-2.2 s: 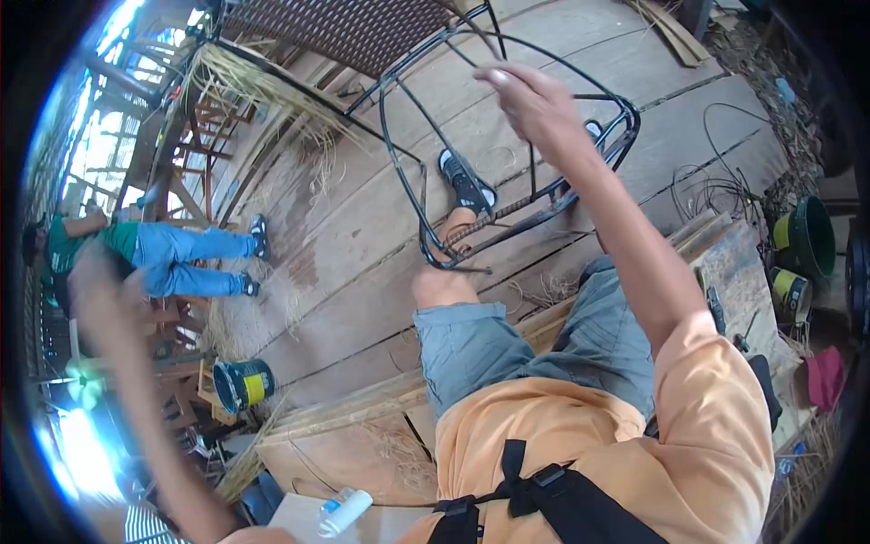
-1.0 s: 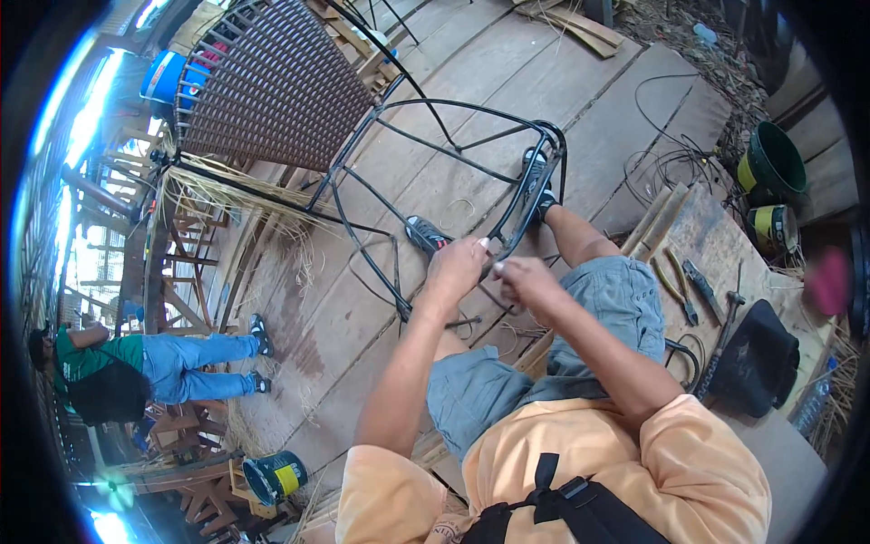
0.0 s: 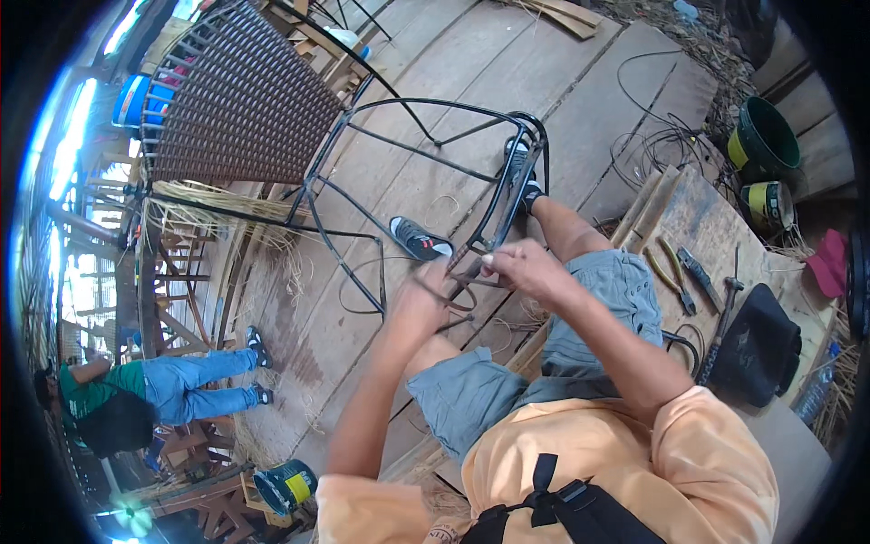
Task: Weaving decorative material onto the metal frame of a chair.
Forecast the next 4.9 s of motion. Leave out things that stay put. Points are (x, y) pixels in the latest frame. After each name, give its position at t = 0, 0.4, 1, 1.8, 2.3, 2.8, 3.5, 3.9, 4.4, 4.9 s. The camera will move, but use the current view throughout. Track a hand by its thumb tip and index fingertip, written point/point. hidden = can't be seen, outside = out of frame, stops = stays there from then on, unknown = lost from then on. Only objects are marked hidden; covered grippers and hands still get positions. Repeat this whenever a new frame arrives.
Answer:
long brown plastic rattan strip: (465, 280) (458, 220) (487, 240) (475, 252) (397, 298) (467, 291) (485, 221) (478, 253) (452, 241) (485, 244)
left hand: (452, 275)/(449, 268) (499, 298)/(509, 271) (470, 242)/(466, 227) (451, 251)/(448, 238) (462, 225)/(464, 243) (463, 253)/(458, 258) (464, 204)/(466, 215) (495, 207)/(489, 220) (467, 254)/(471, 232) (489, 213)/(483, 213)
right hand: (486, 260)/(490, 279) (403, 171)/(419, 180) (509, 212)/(500, 210) (487, 257)/(490, 269) (432, 343)/(411, 338) (465, 260)/(464, 263) (510, 193)/(477, 196) (491, 236)/(478, 228) (472, 228)/(477, 259) (493, 232)/(488, 239)

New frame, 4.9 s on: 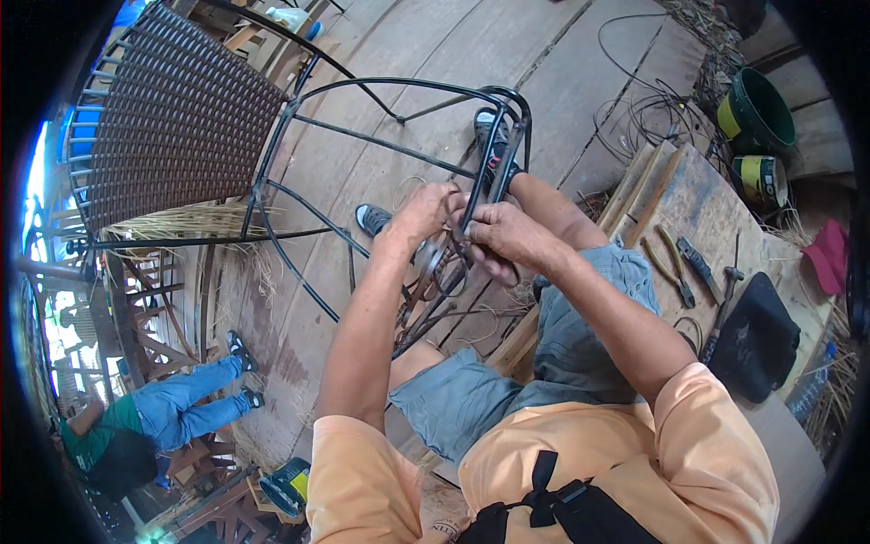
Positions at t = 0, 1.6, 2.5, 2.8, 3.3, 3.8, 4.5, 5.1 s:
long brown plastic rattan strip: (459, 245) (571, 279) (503, 248) (496, 277) (430, 277) (447, 300) (463, 253) (465, 274)
left hand: (461, 205)/(454, 205) (650, 366)/(649, 358) (473, 229)/(450, 222) (467, 230)/(456, 232) (443, 293)/(436, 287) (443, 288)/(440, 277) (446, 278)/(442, 268) (445, 272)/(452, 259)
right hand: (468, 234)/(463, 243) (734, 113)/(715, 79) (511, 255)/(520, 266) (497, 299)/(521, 306) (420, 298)/(406, 307) (457, 314)/(460, 329) (499, 231)/(499, 225) (481, 275)/(472, 250)

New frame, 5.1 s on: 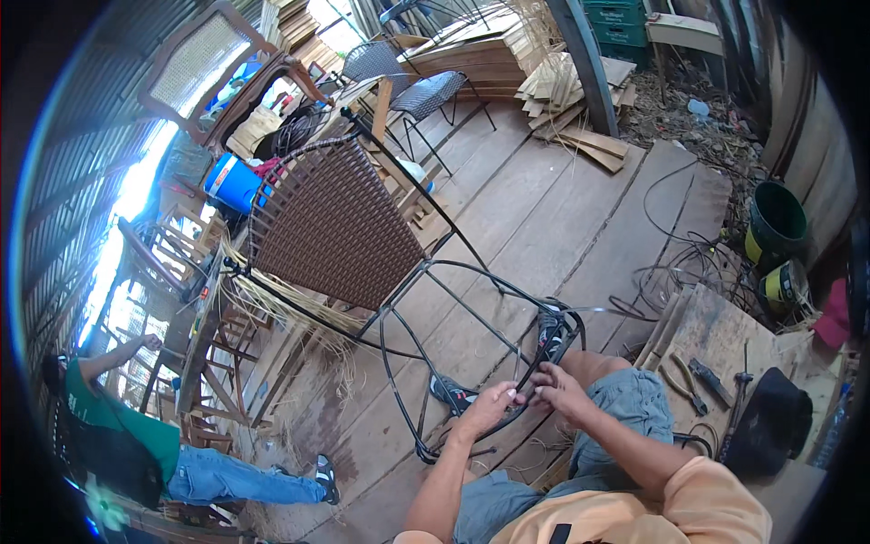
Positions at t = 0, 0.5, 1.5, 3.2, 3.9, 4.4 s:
long brown plastic rattan strip: (525, 394) (527, 391) (593, 349) (532, 360) (546, 368) (537, 373)
left hand: (511, 391)/(517, 385) (517, 394)/(522, 387) (527, 385)/(524, 382) (527, 376)/(522, 378) (533, 371)/(536, 383) (535, 365)/(537, 379)
right hand: (536, 393)/(532, 378) (526, 399)/(537, 360) (780, 226)/(779, 208) (551, 379)/(550, 355) (549, 379)/(555, 347) (539, 383)/(538, 349)

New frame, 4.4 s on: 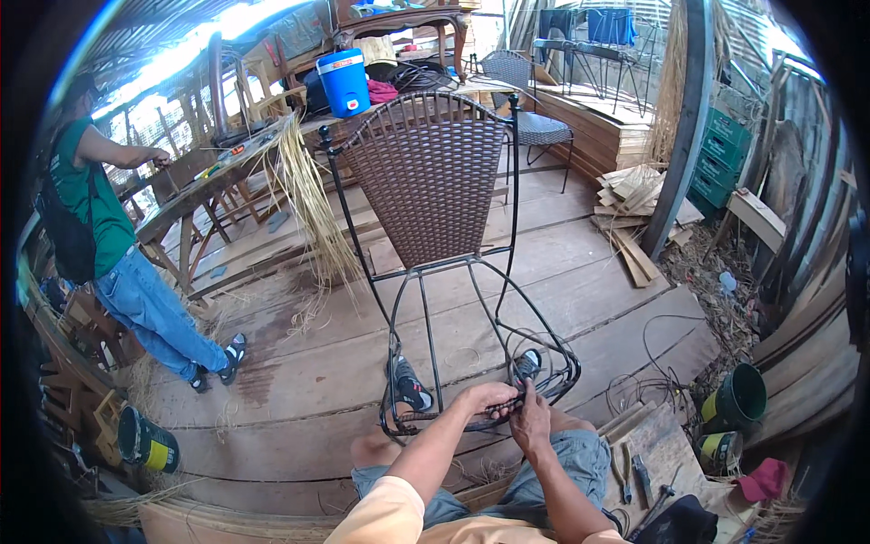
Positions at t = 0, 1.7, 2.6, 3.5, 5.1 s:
long brown plastic rattan strip: (519, 400) (538, 442) (525, 387) (521, 381) (585, 405)
left hand: (522, 392)/(516, 405) (526, 405)/(517, 405) (517, 401)/(516, 397) (521, 409)/(523, 401) (539, 384)/(529, 380)
right hand: (516, 409)/(531, 380) (710, 394)/(716, 384) (532, 371)/(534, 359) (522, 370)/(520, 367) (715, 289)/(727, 275)

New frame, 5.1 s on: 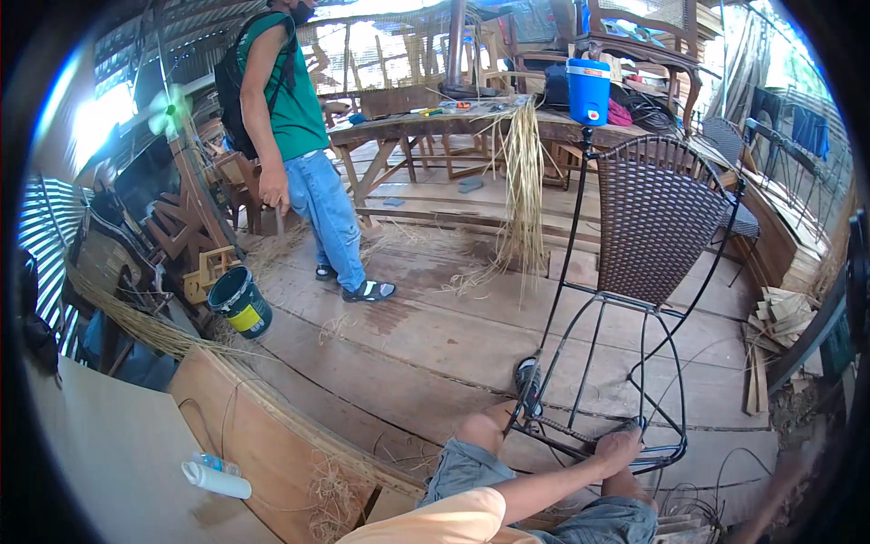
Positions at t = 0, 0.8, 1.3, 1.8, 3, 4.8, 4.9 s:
long brown plastic rattan strip: (666, 483) (634, 452) (638, 465) (663, 522) (706, 444) (686, 486) (693, 517)
left hand: (640, 446)/(634, 438) (631, 443)/(624, 441) (633, 447)/(624, 442) (625, 447)/(618, 444) (636, 446)/(634, 438) (635, 439)/(625, 443) (631, 436)/(620, 441)
right hand: (805, 431)/(817, 424) (622, 462)/(631, 452) (653, 460)/(660, 446) (729, 505)/(736, 495) (761, 446)/(767, 432) unknown

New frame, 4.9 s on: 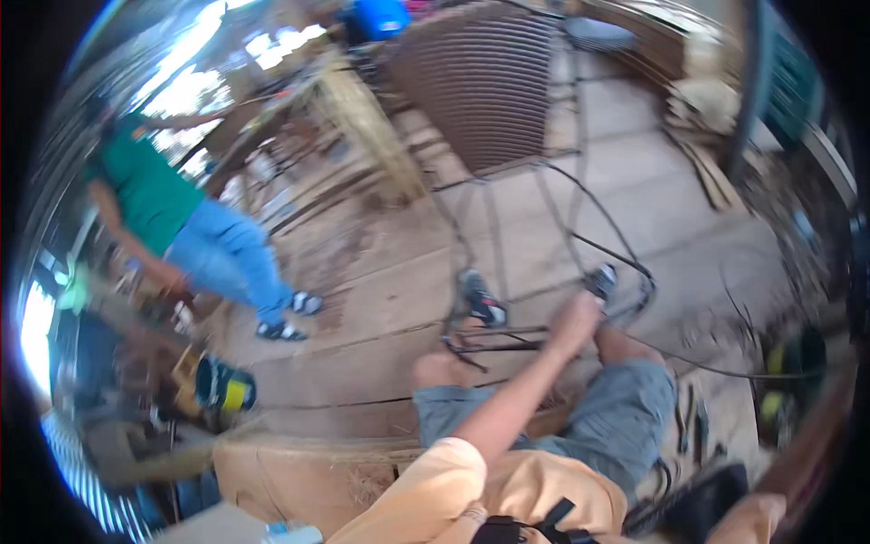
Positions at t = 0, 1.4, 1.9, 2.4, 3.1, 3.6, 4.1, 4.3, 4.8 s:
long brown plastic rattan strip: (707, 367) (582, 318) (716, 345) (581, 260) (594, 317) (601, 288) (622, 295) (694, 312) (647, 203)
left hand: (598, 300)/(590, 309) (584, 302)/(581, 302) (599, 302)/(589, 304) (587, 299)/(575, 298) (596, 303)/(585, 320) (592, 306)/(581, 318) (602, 309)/(601, 299) (613, 305)/(607, 306) (602, 298)/(594, 304)
right hand: (849, 257)/(838, 232) (583, 336)/(575, 339) (827, 386)/(812, 386) (726, 306)/(730, 293) (600, 321)/(603, 315) (625, 309)/(608, 304) (661, 279)/(646, 274) (819, 383)/(806, 370) (722, 350)/(718, 338)

